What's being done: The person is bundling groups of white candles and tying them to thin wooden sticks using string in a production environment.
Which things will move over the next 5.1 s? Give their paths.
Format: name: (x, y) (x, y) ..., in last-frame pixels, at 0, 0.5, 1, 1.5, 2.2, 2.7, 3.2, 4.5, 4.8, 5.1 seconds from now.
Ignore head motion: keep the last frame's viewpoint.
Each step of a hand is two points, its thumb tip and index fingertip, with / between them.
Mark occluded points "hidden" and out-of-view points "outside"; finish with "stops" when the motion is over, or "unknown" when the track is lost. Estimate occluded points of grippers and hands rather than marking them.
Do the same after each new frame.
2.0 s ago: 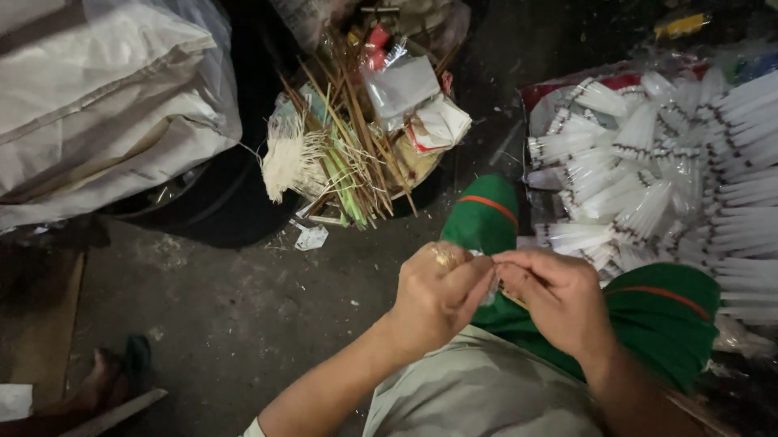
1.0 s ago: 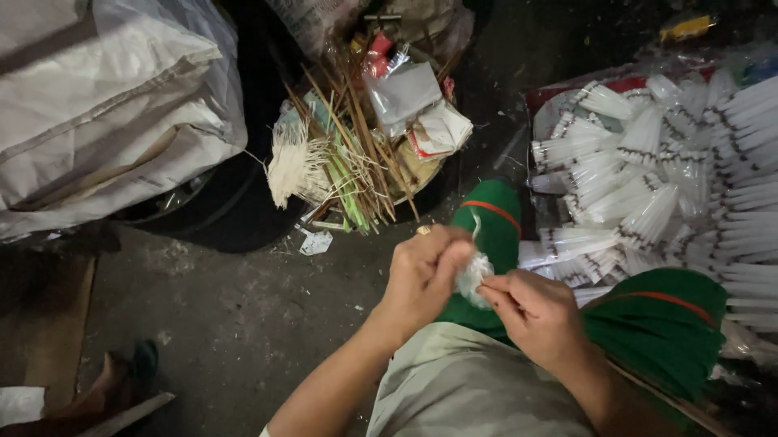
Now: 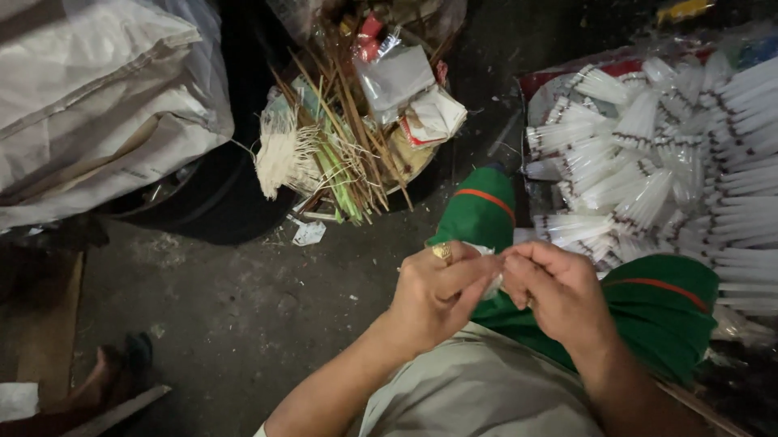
clear bag of white candles: (490, 274) (493, 280) (425, 243) (508, 237) (528, 226) (458, 270) (463, 280) (460, 295) (458, 297) (455, 284)
left hand: (489, 271)/(500, 267) (490, 274)/(472, 275) (386, 217)/(386, 222) (500, 268)/(489, 225) (502, 236)/(502, 210) (441, 306)/(451, 311) (445, 320)/(448, 305) (438, 334)/(429, 344) (440, 333)/(430, 342) (435, 330)/(414, 346)
right hand: (513, 255)/(499, 264) (504, 264)/(490, 265) (473, 324)/(472, 337) (507, 247)/(521, 221) (570, 226)/(550, 208) (455, 326)/(450, 336) (561, 225)/(556, 221) (365, 191)/(368, 189) (353, 181)/(360, 184) (363, 122)/(366, 125)

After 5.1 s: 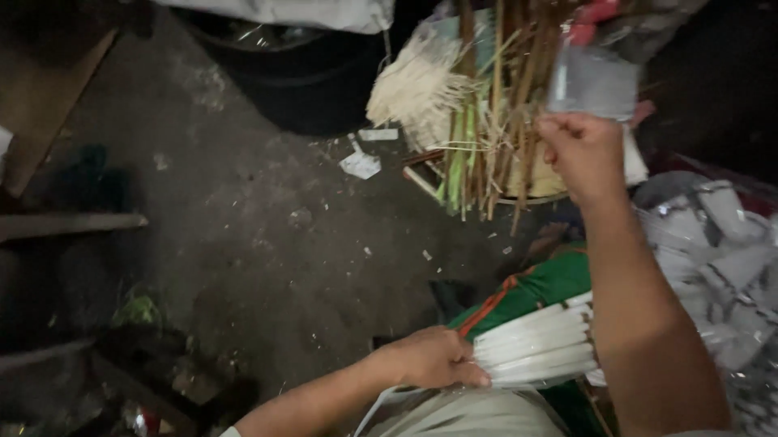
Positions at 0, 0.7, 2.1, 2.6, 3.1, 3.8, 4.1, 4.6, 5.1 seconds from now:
clear bag of white candles: (530, 348) (581, 361) (592, 361) (578, 385) (616, 382) (600, 397) (590, 393) (620, 413) (631, 416)
short white string: (535, 120) hidden (519, 375) (504, 318) (583, 385) (574, 377) (566, 349) (612, 425) (682, 386)
left hand: (485, 379)/(449, 374) (559, 374)/(544, 384) (522, 367)/(513, 374) (514, 371)/(511, 383) (578, 390)/(573, 396) (558, 403)/(574, 380) (548, 345)/(562, 341) outside (674, 406)/(699, 414)
right hand: (541, 121)/(539, 124) (552, 433)/outside (537, 406)/(527, 404) (507, 343)/(505, 342) (579, 423)/(572, 425) (662, 385)/(657, 388) (655, 385)/(656, 395) (660, 379)/(661, 387) (655, 369)/(661, 374)

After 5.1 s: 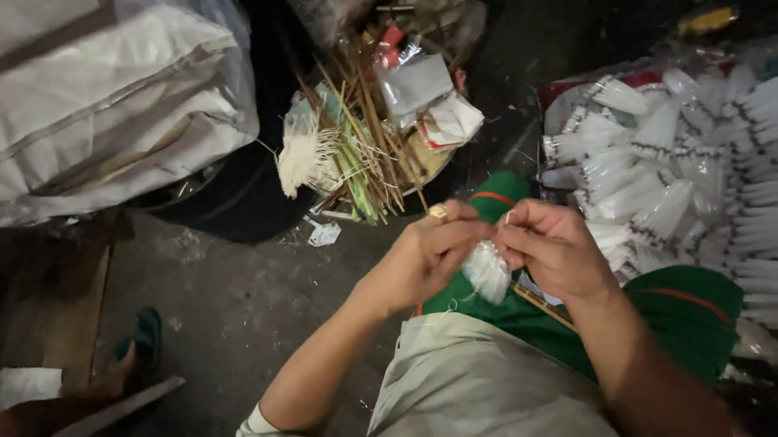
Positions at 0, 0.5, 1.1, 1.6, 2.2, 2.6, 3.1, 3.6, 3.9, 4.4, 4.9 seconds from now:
clear bag of white candles: (487, 269) (495, 274) (506, 272) (497, 272) (479, 262) (486, 274) (500, 258) (497, 269) (482, 262) (519, 212) (573, 223)
short white string: (502, 227) (504, 223) (517, 247) (512, 240) (480, 242) (495, 237) (497, 237) (509, 257) (483, 250) hidden hidden
left hand: (477, 239)/(495, 234) (502, 259)/(502, 246) (512, 247)/(503, 250) (506, 242)/(507, 241) (471, 218)/(467, 229) (487, 248)/(491, 243) (508, 264)/(498, 263) (499, 258)/(509, 253) (464, 230)/(462, 242) (500, 260)/(480, 210) (517, 268)/(512, 235)
right hand: (503, 230)/(510, 231) (502, 218)/(507, 222) (520, 237)/(516, 235) (522, 235)/(512, 244) (491, 268)/(492, 267) (502, 262)/(500, 258) (515, 251)/(520, 244) (518, 248)/(508, 259) (510, 262)/(501, 267) (514, 221)/(525, 206) (578, 210)/(582, 214)

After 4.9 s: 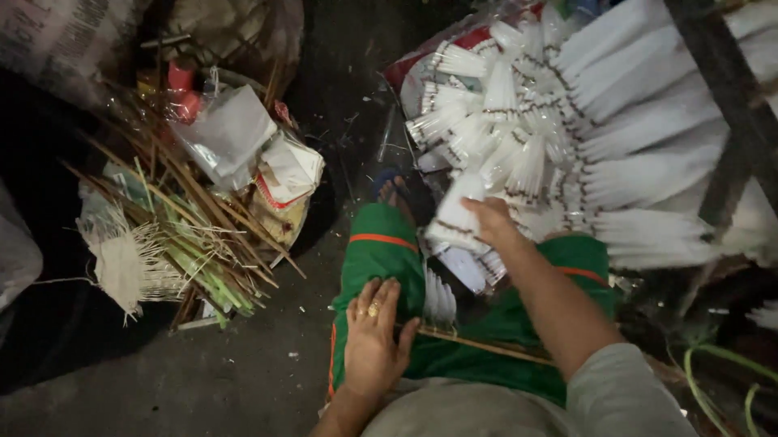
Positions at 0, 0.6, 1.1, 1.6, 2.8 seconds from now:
clear bag of white candles: (459, 212) (476, 217) stops
thin wooden stick: (523, 353) (523, 353) (558, 358) (521, 336) (534, 362)
left hand: (415, 318)/(399, 285) (430, 323)/(420, 289) (435, 344)/(429, 322) (440, 323)/(430, 322) (438, 254)/(438, 255)
right hand: (460, 200)/(465, 202) (506, 227)/(503, 221) (470, 338)/(472, 330) (477, 339)/(482, 328) (454, 369)/(456, 344)

